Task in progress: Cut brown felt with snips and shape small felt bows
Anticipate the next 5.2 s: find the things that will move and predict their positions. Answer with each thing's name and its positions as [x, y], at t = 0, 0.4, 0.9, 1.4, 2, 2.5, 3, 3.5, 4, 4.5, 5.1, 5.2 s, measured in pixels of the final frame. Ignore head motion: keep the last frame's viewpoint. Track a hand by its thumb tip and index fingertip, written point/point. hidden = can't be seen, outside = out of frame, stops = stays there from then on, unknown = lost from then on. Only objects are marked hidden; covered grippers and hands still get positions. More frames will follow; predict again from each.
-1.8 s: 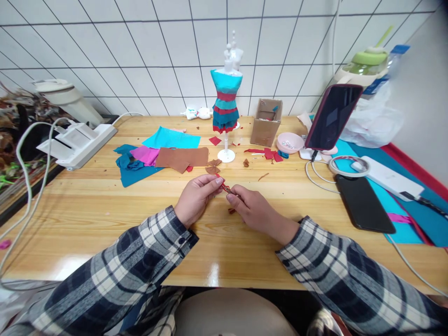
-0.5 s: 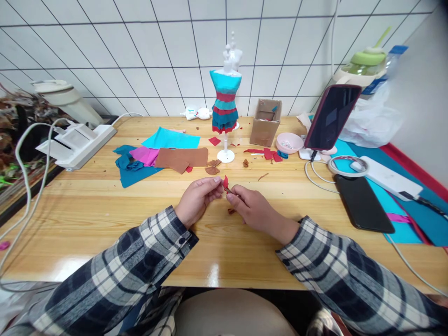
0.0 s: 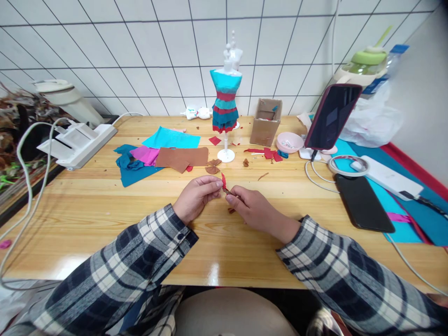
right hand: [227, 197]/[232, 206] [229, 193]/[235, 202] [229, 193]/[233, 200] [229, 192]/[232, 198] [230, 190]/[231, 200] [228, 189]/[228, 198] [227, 189]/[226, 197] [228, 189]/[228, 198] [228, 189]/[229, 200] stops

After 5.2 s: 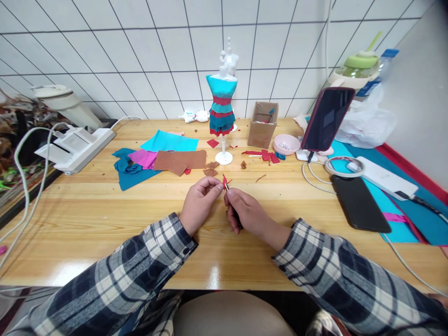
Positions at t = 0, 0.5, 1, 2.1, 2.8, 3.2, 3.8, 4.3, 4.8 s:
metal thread snips: [232, 201] [234, 204] [235, 199] [227, 191] [230, 190] [231, 190] [230, 189] [228, 191] [231, 187]
small red felt piece: [225, 181] [230, 183] [234, 179] [225, 184] [226, 183] [226, 181] [225, 181] [226, 190] [227, 194]
right hand: [228, 191]/[227, 205] [231, 188]/[228, 201] [232, 186]/[231, 199] [225, 195]/[228, 204] [224, 194]/[227, 202] [225, 193]/[225, 200] [225, 192]/[226, 201] [231, 189]/[231, 204] [232, 188]/[239, 200]

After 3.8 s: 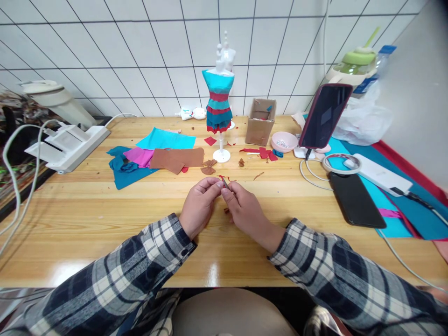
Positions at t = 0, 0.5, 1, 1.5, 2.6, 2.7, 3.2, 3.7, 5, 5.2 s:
metal thread snips: [227, 187] [226, 189] [228, 185] hidden [255, 175] stops
small red felt piece: [222, 179] [224, 188] [225, 192] [222, 192] [234, 197] [233, 201] [230, 202] [228, 197] [230, 196] [228, 192]
small brown felt bow: [227, 211] [227, 211] [227, 211] [227, 211] [227, 211] [227, 209] [225, 190] stops
left hand: [224, 184]/[222, 184] [224, 189]/[223, 192] [224, 190]/[224, 192] [224, 187]/[223, 187] [231, 210]/[227, 200] [229, 215]/[227, 205] [225, 194]/[223, 197] [225, 196]/[223, 199] [227, 196]/[226, 194] [224, 194]/[224, 190]
right hand: [222, 190]/[224, 199] [229, 187]/[229, 202] [230, 186]/[237, 198] [238, 181]/[236, 176] [233, 196]/[236, 197] [233, 199]/[235, 201] [230, 203]/[231, 205] [230, 198]/[232, 200] [229, 195]/[230, 196] [230, 192]/[230, 192]

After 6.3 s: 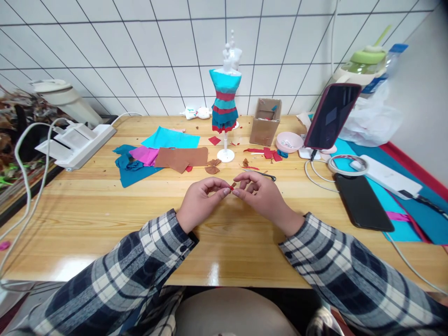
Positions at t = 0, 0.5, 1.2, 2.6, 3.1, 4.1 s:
small brown felt bow: [233, 187] [231, 185] [233, 194] [234, 191] [232, 197] [229, 187]
left hand: [232, 190]/[229, 189] [233, 188]/[229, 189] [234, 197]/[236, 198] [233, 194]/[232, 195] [234, 199]/[233, 200] [233, 190]/[228, 191]
right hand: [233, 191]/[234, 183] [235, 192]/[237, 193] [234, 194]/[233, 191] [237, 194]/[238, 195] [236, 203]/[236, 203] [234, 195]/[233, 194]

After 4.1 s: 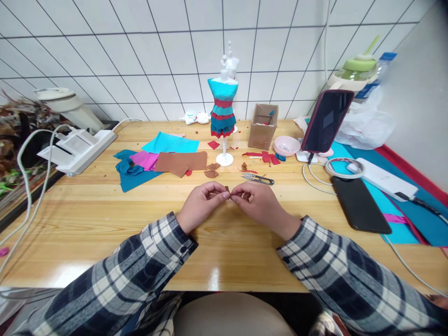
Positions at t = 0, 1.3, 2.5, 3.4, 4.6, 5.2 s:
small brown felt bow: [228, 191] [230, 192] [233, 201] [228, 190] stops

